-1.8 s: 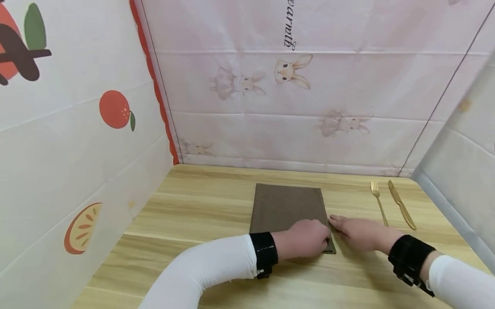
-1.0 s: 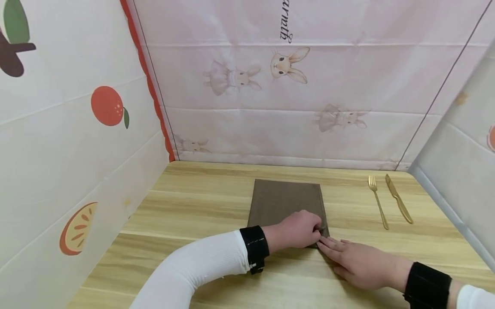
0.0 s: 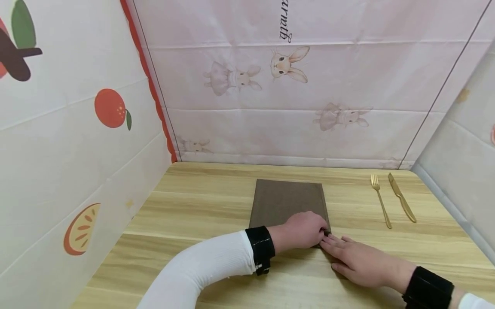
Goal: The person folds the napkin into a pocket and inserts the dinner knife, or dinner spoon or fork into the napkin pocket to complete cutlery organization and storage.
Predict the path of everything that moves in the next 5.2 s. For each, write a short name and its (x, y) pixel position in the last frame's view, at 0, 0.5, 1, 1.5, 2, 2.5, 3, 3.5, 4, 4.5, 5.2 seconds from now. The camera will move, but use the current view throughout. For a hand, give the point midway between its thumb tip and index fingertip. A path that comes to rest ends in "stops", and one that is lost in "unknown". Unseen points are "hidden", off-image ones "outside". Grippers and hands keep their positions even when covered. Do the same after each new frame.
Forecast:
left hand: (320, 234) (322, 231) (319, 220) (311, 207) (302, 195) (295, 183) (290, 178) (284, 173) (276, 170) (270, 168) (260, 171)

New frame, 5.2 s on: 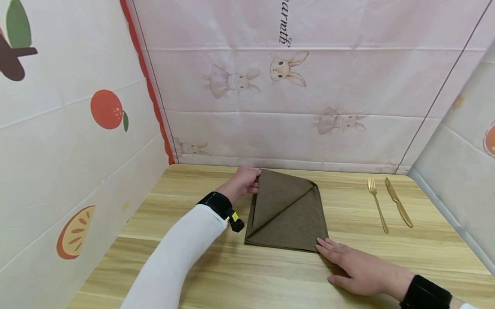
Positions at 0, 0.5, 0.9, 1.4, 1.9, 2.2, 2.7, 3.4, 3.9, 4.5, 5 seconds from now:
left hand: (258, 174) (255, 182) (255, 186) (252, 188) (250, 190) (252, 191) (262, 187) (284, 234) (272, 247) unknown

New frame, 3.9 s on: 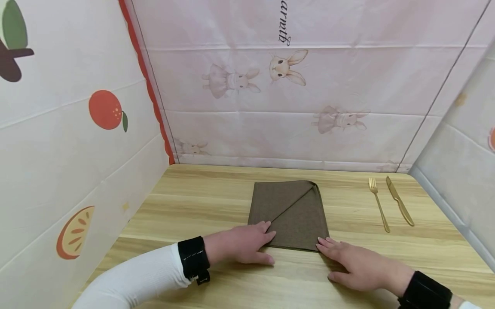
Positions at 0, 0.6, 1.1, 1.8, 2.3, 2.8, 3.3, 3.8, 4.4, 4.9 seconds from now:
right hand: (317, 259) (304, 244) (262, 213) (267, 205) (279, 197) (287, 193) (287, 194) unknown

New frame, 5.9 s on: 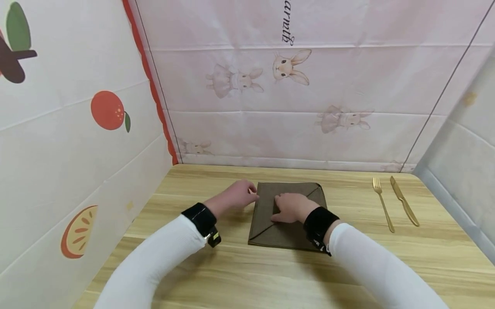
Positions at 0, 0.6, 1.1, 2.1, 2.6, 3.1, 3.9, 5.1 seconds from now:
left hand: (255, 196) (257, 187) (258, 188) (257, 184) (257, 187) (258, 190) (257, 189) (253, 172)
right hand: (270, 207) (255, 236) (252, 239) (249, 237) (252, 239) (256, 234) (266, 224) (262, 212)

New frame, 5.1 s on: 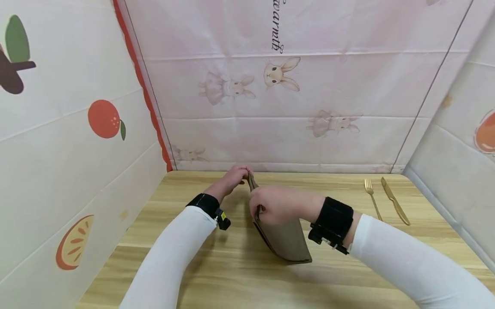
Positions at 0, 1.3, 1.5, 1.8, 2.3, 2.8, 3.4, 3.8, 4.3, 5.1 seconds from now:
brown cloth napkin: (278, 225) (235, 213) (226, 212) (214, 210) (229, 211) (250, 214) (275, 218) (286, 222) (292, 226) (284, 226)
left hand: (247, 176) (223, 153) (218, 150) (219, 147) (237, 150) (260, 154) (287, 169) (300, 181) (306, 191) (311, 205)
right hand: (255, 216) (221, 196) (213, 194) (208, 194) (232, 201) (264, 210) (298, 228) (310, 240) (321, 250) (308, 263)

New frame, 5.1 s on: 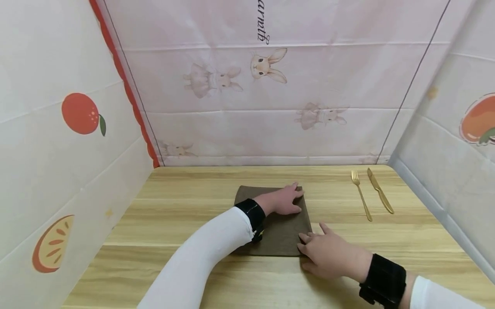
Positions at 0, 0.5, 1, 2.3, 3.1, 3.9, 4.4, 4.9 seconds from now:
brown cloth napkin: (272, 221) (271, 222) (269, 221) (270, 219) (273, 219) (269, 218) (268, 215) (266, 213)
left hand: (300, 200) (297, 208) (274, 206) (254, 201) (245, 207) (238, 221) (238, 226) (239, 229)
right hand: (296, 257) (295, 259) (295, 260) (296, 262) (306, 240) (295, 217) (287, 205) (283, 199)

